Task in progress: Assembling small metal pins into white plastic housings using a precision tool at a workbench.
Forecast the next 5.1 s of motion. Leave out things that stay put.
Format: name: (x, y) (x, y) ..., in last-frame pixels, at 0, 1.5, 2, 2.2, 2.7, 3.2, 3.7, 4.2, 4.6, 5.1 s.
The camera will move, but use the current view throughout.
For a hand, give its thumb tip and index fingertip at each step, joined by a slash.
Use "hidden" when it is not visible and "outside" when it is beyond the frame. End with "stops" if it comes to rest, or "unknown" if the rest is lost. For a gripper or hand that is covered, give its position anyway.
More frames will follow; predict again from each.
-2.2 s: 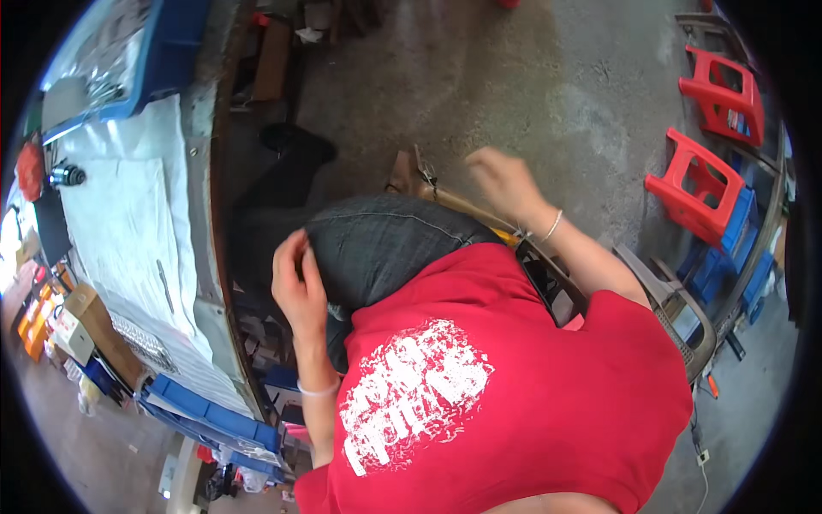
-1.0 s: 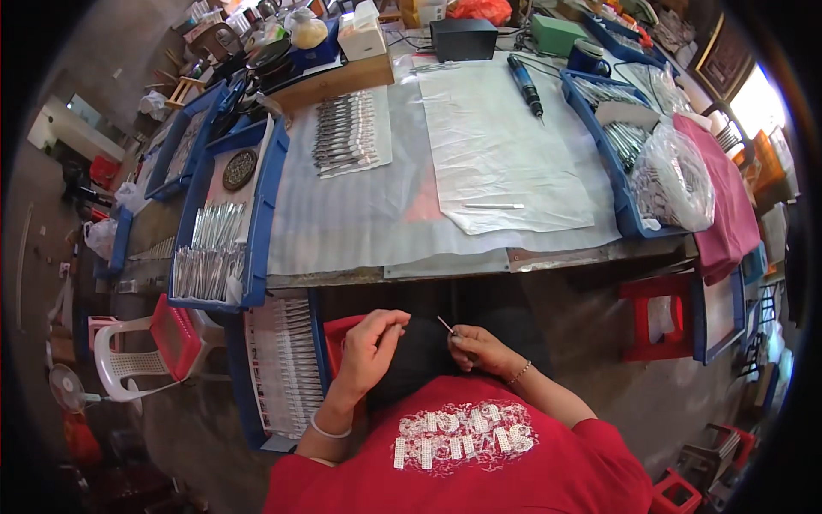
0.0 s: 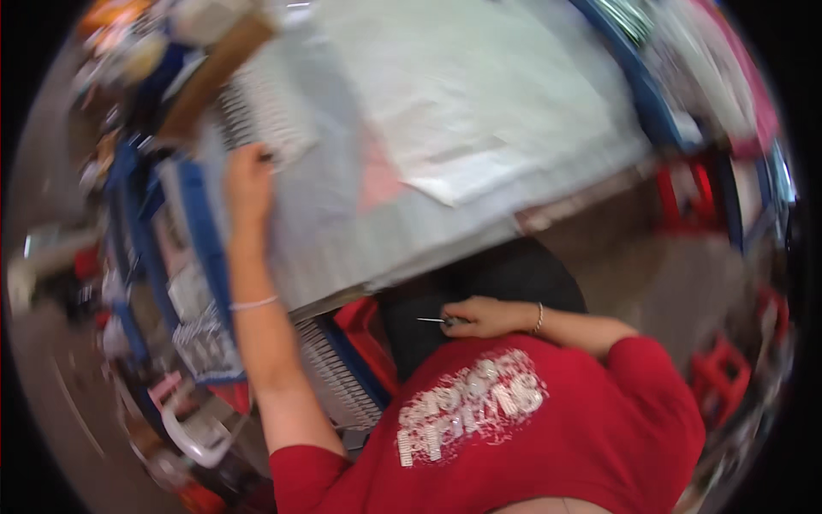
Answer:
small screwdriver with wrapped handle: (446, 321) (509, 328) (500, 313) (473, 311) (470, 309) (463, 314) (465, 315) (469, 306) (471, 306) (457, 300)
metal drawing compass with white head: (265, 157) (432, 312) (435, 309) (408, 318) (433, 314) (438, 313) (443, 311) (450, 305) (448, 304) (450, 298)
left hand: (263, 163)/(261, 151) (432, 316)/(437, 304) (433, 314)/(445, 311) (404, 322)/(421, 318) (436, 320)/(450, 314) (442, 318)/(456, 318) (445, 316)/(454, 317) (456, 313)/(449, 318) (454, 310)/(449, 313) (456, 305)/(450, 308)
right hand: (449, 336)/(449, 328) (514, 351)/(519, 335) (510, 336)/(514, 317) (497, 330)/(495, 315) (497, 326)/(479, 313) (487, 328)/(466, 316) (479, 320)/(467, 306) (470, 303)/(472, 300) (471, 317)/(458, 304) (476, 312)/(466, 299)

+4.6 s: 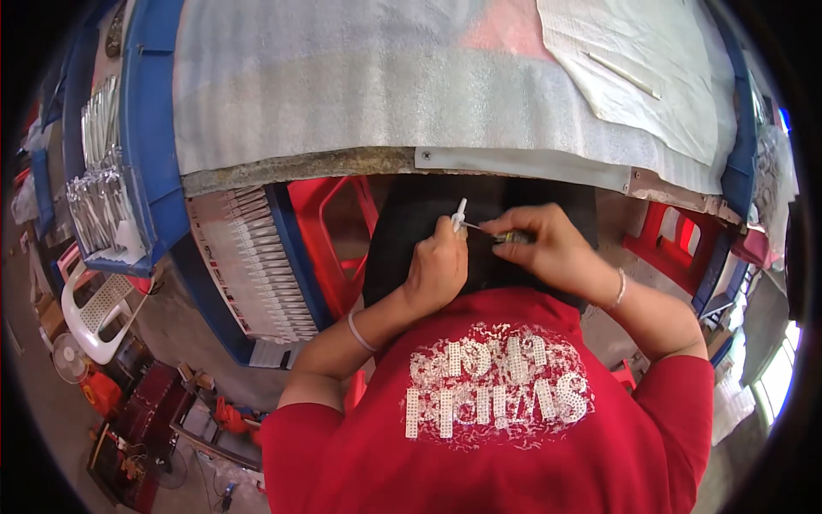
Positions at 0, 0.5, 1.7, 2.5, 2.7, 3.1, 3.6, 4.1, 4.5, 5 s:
small screwdriver with wrapped handle: (502, 236) (481, 222) (501, 230) (471, 223) (499, 227) (473, 214) (486, 235) (494, 224) (480, 223) (496, 225)
right hand: (496, 250)/(486, 227) (501, 246)/(491, 225) (519, 243)/(506, 226) (508, 255)/(481, 224) (491, 242)/(473, 213) (499, 242)/(487, 217) (516, 274)/(496, 242) (510, 235)/(497, 214) (507, 249)/(491, 224) (490, 238)/(479, 218)

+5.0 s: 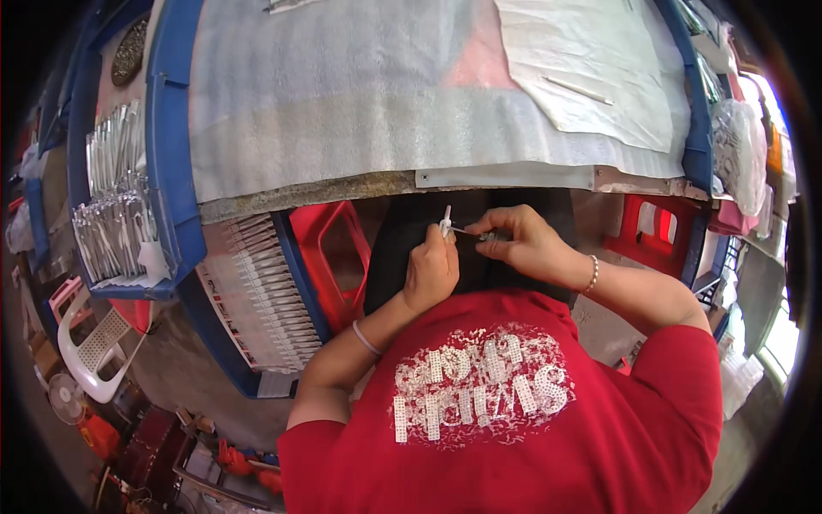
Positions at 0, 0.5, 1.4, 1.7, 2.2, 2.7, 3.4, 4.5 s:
small screwdriver with wrapped handle: (484, 236) (473, 237) (459, 231) (486, 235) (458, 226) (490, 243) (498, 238) (498, 238)
metal drawing compass with white head: (444, 227) (442, 230) (443, 228) (446, 226) (442, 224) (456, 243) (480, 242) (468, 263)
left hand: (452, 237)/(445, 237) (450, 237)/(454, 248) (453, 238)/(447, 243) (454, 235)/(446, 240) (450, 232)/(444, 237) (465, 259)/(467, 262) (476, 251)/(476, 243) (462, 272)/(462, 263)
right hand: (481, 248)/(469, 231) (512, 272)/(491, 240) (494, 260)/(472, 238) (484, 250)/(464, 226) (479, 245)/(461, 225) (493, 287)/(488, 268) (465, 278)/(478, 292) (454, 299)/(455, 303)

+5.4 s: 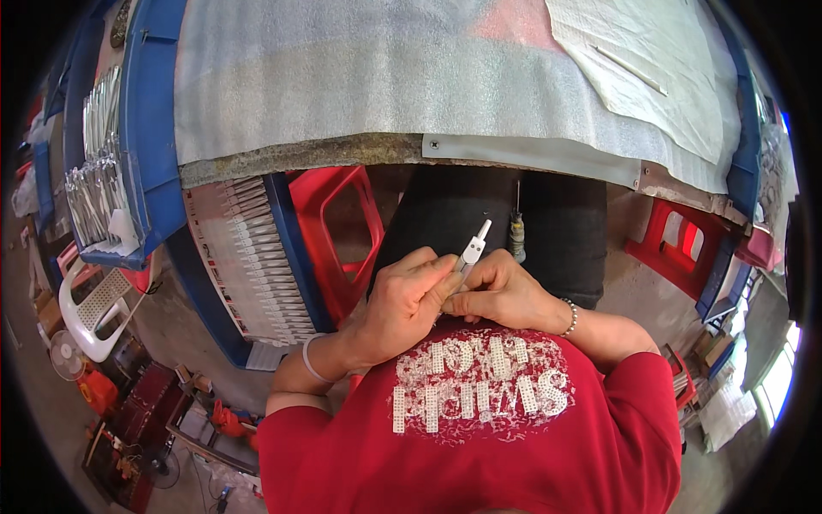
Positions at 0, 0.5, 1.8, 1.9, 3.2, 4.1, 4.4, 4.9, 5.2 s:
small screwdriver with wrapped handle: (518, 233) (518, 233) (498, 252) (496, 252) (500, 241) (502, 232) (486, 228) (502, 236) (484, 224)
metal drawing compass with white head: (467, 260) (461, 263) (457, 236) (456, 236) (458, 223) (460, 219) (453, 220) (455, 223) (453, 217)
left hand: (456, 278)/(459, 263) (449, 282)/(453, 269) (468, 245)/(482, 251) (468, 245)/(482, 251) (464, 231)/(458, 233) (466, 231)/(464, 234) (463, 233)/(469, 246) (463, 234)/(468, 245) (462, 227)/(460, 228)
right hand: (447, 304)/(459, 316) (444, 309)/(451, 317) (525, 288)/(513, 258) (524, 288)/(510, 258) (495, 255)/(488, 236) (504, 253)/(498, 233) (520, 282)/(502, 249) (514, 261)/(504, 230) (502, 257)/(490, 236)

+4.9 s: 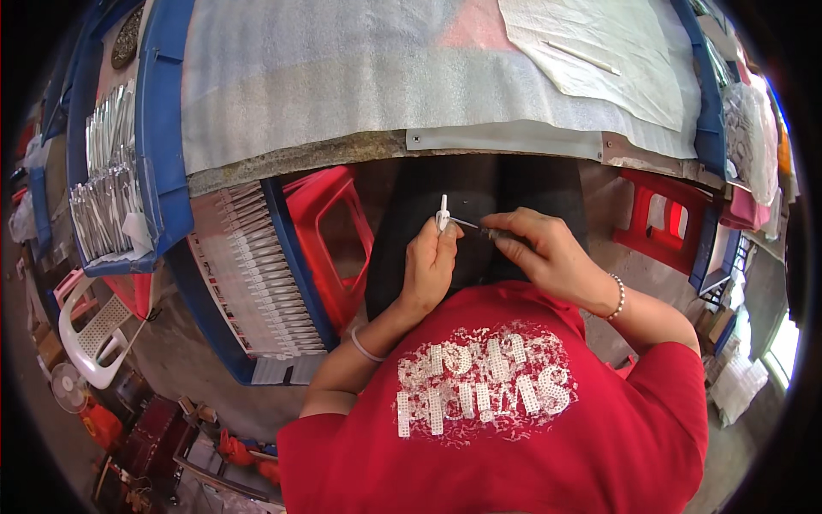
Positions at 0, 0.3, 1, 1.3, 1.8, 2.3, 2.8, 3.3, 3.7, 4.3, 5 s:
small screwdriver with wrapped handle: (488, 231) (470, 224) (459, 217) (454, 215) (522, 255) stops
metal drawing compass with white head: (442, 220) (439, 214) (439, 218) (436, 211) (415, 230) (469, 245) (502, 243) (483, 272) (494, 278) (475, 271) (477, 278)
small crumpled white cloth: hidden hidden hidden hidden (743, 176) (713, 144) (542, 237) (513, 264) (523, 223) (507, 265) (517, 221)
left hand: (451, 228)/(456, 239) (449, 222)/(447, 224) (448, 226)/(445, 233) (447, 220)/(443, 225) (412, 220)/(438, 229) (475, 256)/(474, 241) (507, 261)/(508, 241) (488, 285)/(483, 270) (488, 291)/(484, 277) (487, 279)/(494, 274) (473, 278)/(491, 286)
right hand: (499, 244)/(486, 216) (488, 245)/(475, 225) (488, 253)/(463, 220) (480, 243)/(462, 219) (545, 257)/(536, 229) (713, 151)/(713, 147) (563, 255)/(559, 225) (534, 259)/(532, 248) (525, 248)/(523, 239) (530, 256)/(531, 247) (525, 241)/(524, 230)

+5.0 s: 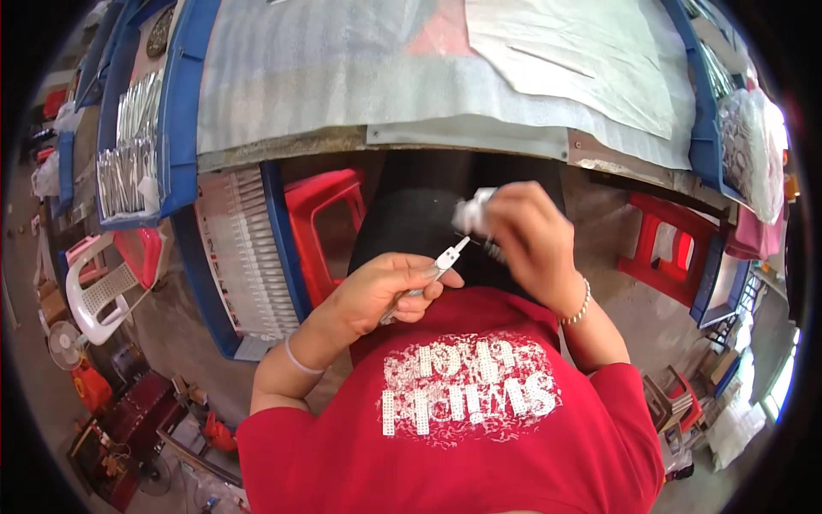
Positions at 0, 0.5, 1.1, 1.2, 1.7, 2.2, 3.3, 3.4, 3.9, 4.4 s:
metal drawing compass with white head: (437, 269) (437, 261) (439, 261) (444, 267) (371, 249) (331, 256) (246, 328) (248, 330) (247, 336) (229, 349)
small crumpled white cloth: (474, 212) (456, 213) (452, 250) (484, 214) (724, 138) hidden hidden hidden hidden hidden
left hand: (432, 267)/(451, 278) (426, 271)/(427, 261) (430, 276)/(441, 250) (423, 273)/(436, 246) (355, 219)/(411, 223) (359, 238)/(390, 224) (254, 346)/(233, 346) (252, 346)/(232, 346) (252, 347)/(233, 347) (231, 363)/(215, 361)
right hand: (484, 235)/(481, 222) (472, 229)/(466, 217) (486, 247)/(482, 235) (491, 234)/(488, 223) (735, 149)/(735, 137) (735, 141)/(732, 123) (259, 317)/(257, 311) (260, 319)/(258, 313) (258, 317)/(254, 314) (278, 287)/(274, 283)

